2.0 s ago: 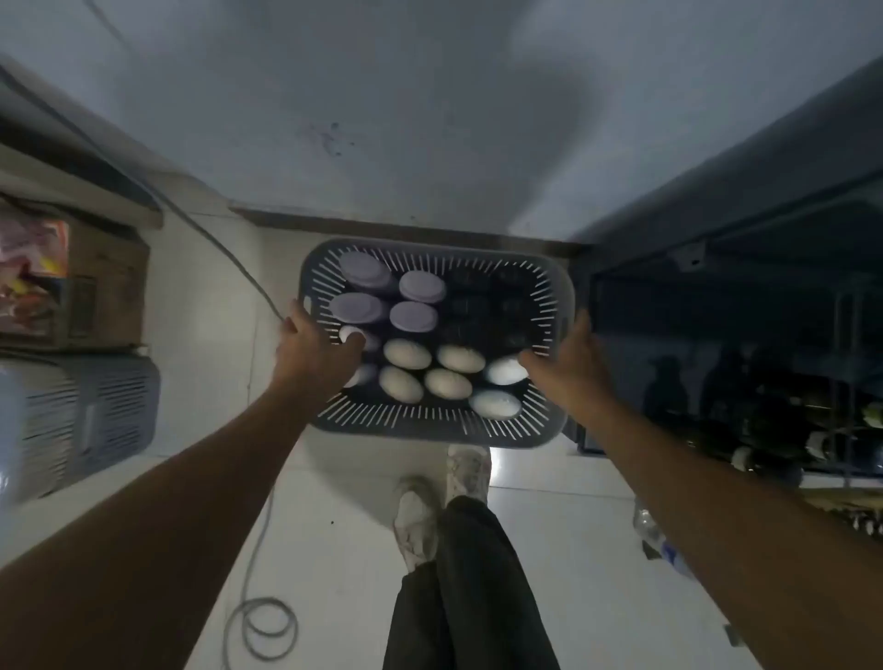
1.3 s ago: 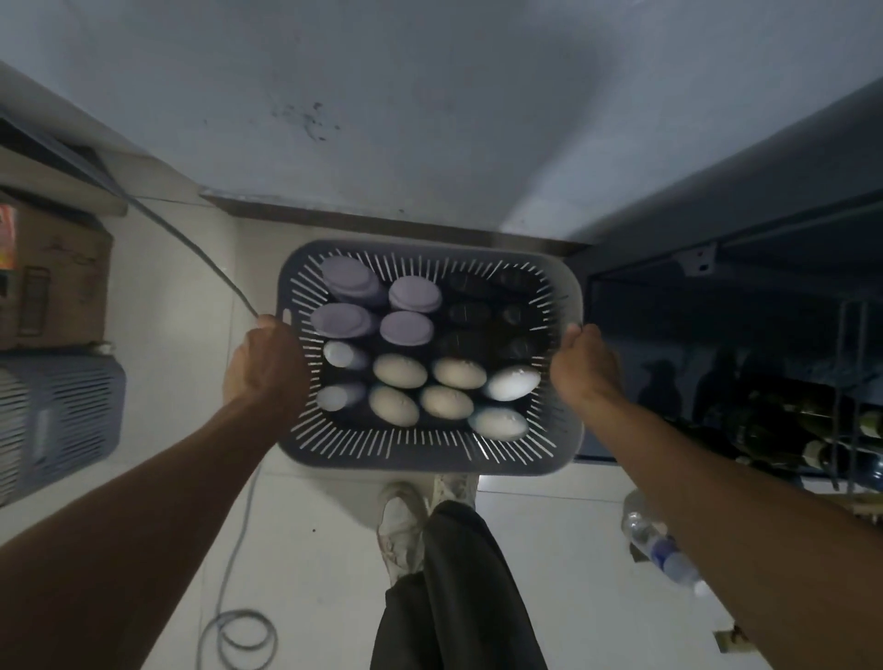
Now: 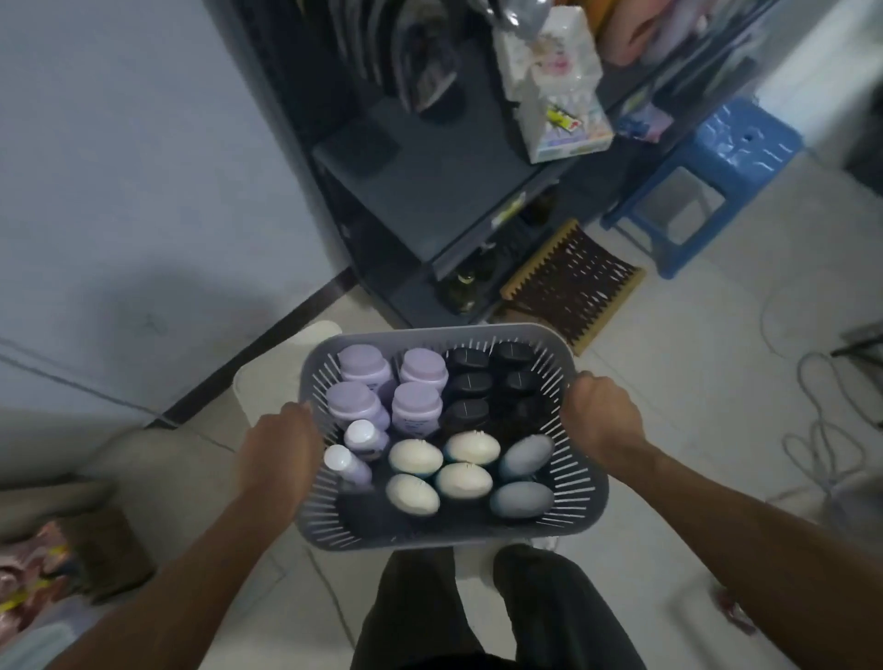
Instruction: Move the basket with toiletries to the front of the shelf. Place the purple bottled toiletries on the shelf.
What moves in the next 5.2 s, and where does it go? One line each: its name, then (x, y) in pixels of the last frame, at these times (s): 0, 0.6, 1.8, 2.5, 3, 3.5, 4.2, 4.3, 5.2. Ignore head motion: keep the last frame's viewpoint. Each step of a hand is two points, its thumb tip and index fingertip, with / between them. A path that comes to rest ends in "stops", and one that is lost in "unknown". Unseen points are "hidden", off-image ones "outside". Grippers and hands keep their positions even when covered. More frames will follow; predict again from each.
gray plastic basket: (447, 435) (767, 394) outside outside (863, 38) stops
purple Johnson's bottle: (366, 369) (366, 369) (366, 369) (366, 369) (366, 369) (366, 369) (745, 99) (744, 104) outside
purple Johnson's bottle: (424, 369) (424, 369) (424, 369) (424, 369) (424, 369) (424, 369) (777, 67) (776, 68) outside
left hand: (304, 419)/(300, 426) (611, 324)/(593, 332) (879, 77)/(853, 98) (812, 64)/(805, 76) (793, 102)/(804, 99) (803, 47)/(796, 37) (787, 86)/(777, 75) (787, 90)/(778, 79) outside
right hand: (579, 392)/(578, 398) outside outside outside (858, 11)/(868, 21) (838, 11)/(839, 3) (813, 66)/(801, 57) (814, 67)/(800, 57) outside

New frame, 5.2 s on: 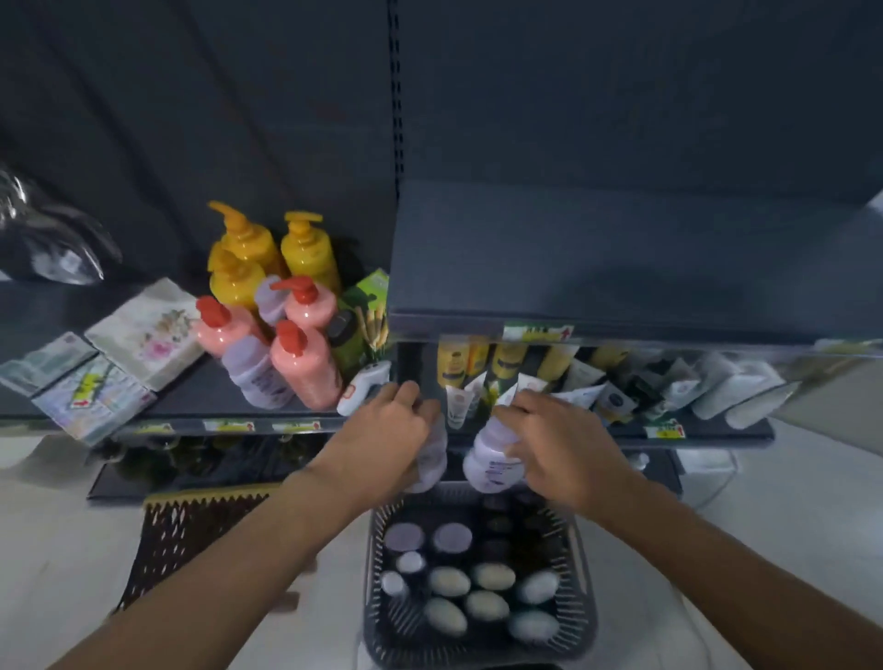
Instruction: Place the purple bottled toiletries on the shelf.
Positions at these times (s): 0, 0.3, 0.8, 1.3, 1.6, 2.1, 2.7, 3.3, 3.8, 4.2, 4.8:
purple Johnson's bottle: (429, 456) (436, 410) (513, 186) (502, 135) (488, 147) (488, 148) (483, 133) stops
purple Johnson's bottle: (495, 453) (547, 401) (571, 130) (526, 110) (509, 116) (496, 101) (488, 73) stops
purple Johnson's bottle: (404, 537) (404, 537) (404, 537) (404, 537) (404, 537) (404, 537) (404, 537) (404, 537) (404, 537) (417, 538) (427, 470)
purple Johnson's bottle: (453, 539) (453, 539) (453, 539) (453, 539) (453, 539) (453, 539) (453, 539) (453, 539) (453, 539) (442, 533) (467, 474)
left hand: (400, 461)/(425, 409) (401, 379)/(435, 324) (513, 106)/(526, 54) (485, 95)/(503, 62) (470, 104)/(492, 74) (474, 97)/(499, 71) (479, 83)/(452, 63) (415, 363)/(404, 340) (412, 543)/(412, 511) (399, 547)/(407, 512) (395, 465)/(405, 427)
right hand: (515, 444)/(502, 422) (569, 361)/(553, 317) (578, 62)/(566, 36) (523, 77)/(516, 60) (509, 83)/(501, 69) (480, 68)/(479, 63) (530, 35)/(532, 20) (474, 380)/(481, 352) (447, 537)/(448, 509) (460, 560)/(456, 536) (475, 463)/(481, 442)

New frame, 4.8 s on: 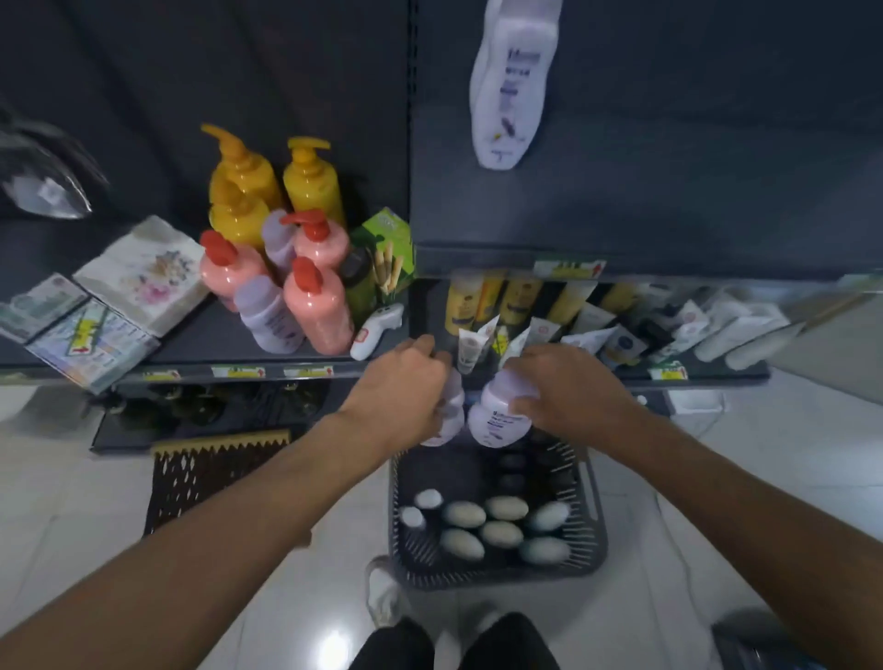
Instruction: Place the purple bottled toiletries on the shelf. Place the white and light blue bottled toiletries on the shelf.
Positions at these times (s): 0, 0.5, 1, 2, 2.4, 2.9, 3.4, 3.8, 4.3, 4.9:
purple Johnson's bottle: (446, 412) (500, 264) (564, 124) (532, 157) (516, 153) stops
purple Johnson's bottle: (499, 410) (613, 228) (602, 46) (558, 22) (542, 24) stops
slim white-capped bottle: (428, 499) (428, 499) (428, 499) (428, 499) (428, 499) (428, 499) (428, 499) (429, 495) (457, 467) (665, 345)
slim white-capped bottle: (413, 518) (413, 518) (413, 518) (413, 518) (413, 518) (413, 518) (425, 512) (436, 507) (450, 501) (618, 405)
left hand: (432, 402)/(438, 365) (503, 209)/(510, 159) (591, 41)/outside (572, 73)/(571, 9) (523, 94)/(498, 55) (479, 359)/(470, 329) (428, 508)/(429, 476) (417, 511)/(416, 500) (445, 493)/(435, 486) (625, 368)/(601, 349)
right hand: (511, 399)/(514, 379) (622, 201)/(622, 160) (589, 39)/outside (546, 28)/outside outside (556, 319)/(568, 292) (464, 495)/(466, 467) (434, 502)/(427, 485) (461, 471)/(454, 458) (664, 334)/(671, 295)

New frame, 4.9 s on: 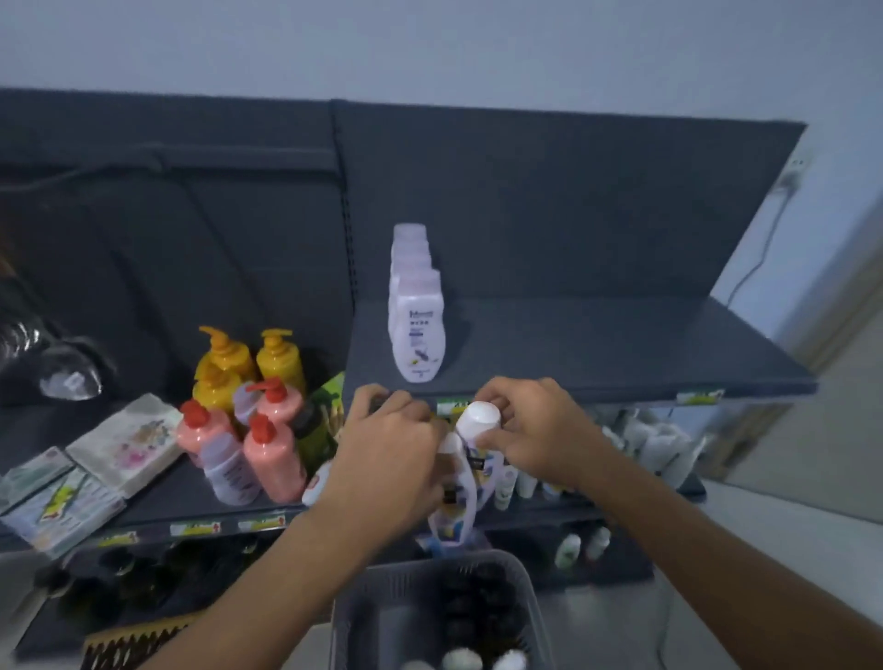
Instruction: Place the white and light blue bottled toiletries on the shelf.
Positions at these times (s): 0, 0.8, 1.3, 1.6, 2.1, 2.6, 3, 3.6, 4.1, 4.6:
slim white-capped bottle: (481, 449) (515, 293) (493, 293) (486, 293) (482, 292) (475, 288) stops
slim white-capped bottle: (453, 495) (507, 332) (499, 329) (496, 329) (495, 330) (487, 329) stops
left hand: (443, 464)/(432, 453) (492, 306)/(492, 298) (492, 308)/(490, 285) (493, 311)/(489, 287) (492, 311)/(492, 287) (479, 305)/(468, 293) (443, 402)/(432, 396) (422, 610)/(415, 595) outside/(423, 662) outside/(413, 648)
right hand: (476, 441)/(479, 415) (512, 284)/(506, 268) (483, 294)/(482, 276) (482, 293)/(479, 275) (480, 291)/(478, 274) (498, 279)/(495, 253) (499, 373)/(501, 349) (458, 594)/(461, 569) outside outside

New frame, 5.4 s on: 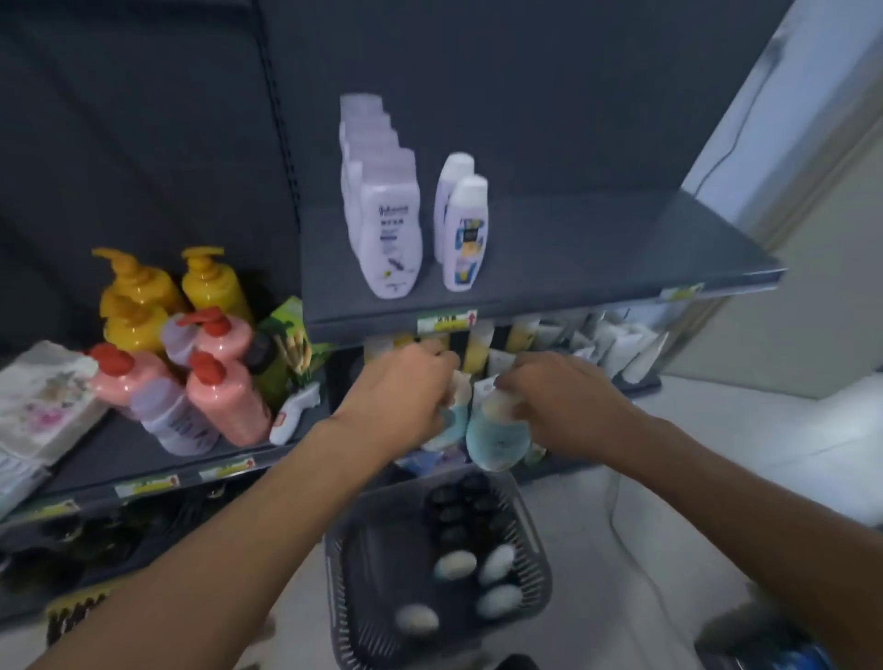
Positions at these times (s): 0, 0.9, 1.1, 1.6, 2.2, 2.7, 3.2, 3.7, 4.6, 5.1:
light blue bottle with cream cap: (450, 414) (553, 226) (543, 210) (510, 196) (501, 199) (507, 191) (500, 181) stops
light blue bottle with cream cap: (497, 428) (554, 183) (534, 170) (509, 155) (501, 155) (494, 146) stops
light blue bottle with cream cap: (417, 619) (417, 619) (417, 619) (417, 619) (417, 619) (417, 619) (417, 619) (417, 619) (430, 615) (426, 592)
left hand: (434, 402)/(446, 384) (543, 199)/(549, 178) (529, 181)/(536, 173) (509, 158)/(510, 148) (503, 156)/(506, 144) (518, 140)/(506, 121) (484, 202)/(476, 175) (415, 426)/(410, 401) (425, 623)/(430, 604) (418, 599)/(418, 580)
right hand: (527, 412)/(505, 396) (553, 168)/(540, 157) (531, 157)/(521, 147) (505, 141)/(495, 133) (501, 140)/(489, 133) (520, 113)/(514, 101) (513, 194)/(511, 176) (456, 416)/(453, 387) (468, 580)/(467, 563) (471, 574)/(463, 554)

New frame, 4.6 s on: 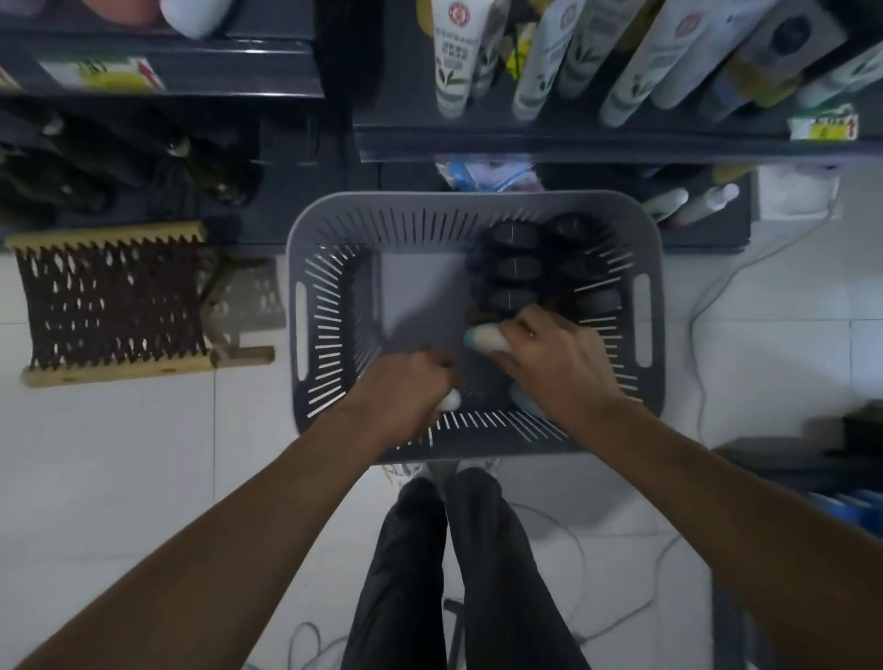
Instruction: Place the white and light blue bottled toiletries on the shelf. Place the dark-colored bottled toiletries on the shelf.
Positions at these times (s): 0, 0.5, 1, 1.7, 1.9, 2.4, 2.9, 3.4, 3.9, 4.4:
light blue bottle with cream cap: (447, 399) (448, 377) hidden hidden hidden hidden hidden hidden hidden hidden
left hand: (438, 408)/(451, 385) (433, 387)/(439, 358) (644, 82)/outside unknown
right hand: (515, 370)/(520, 350) (527, 373)/(522, 341) outside unknown

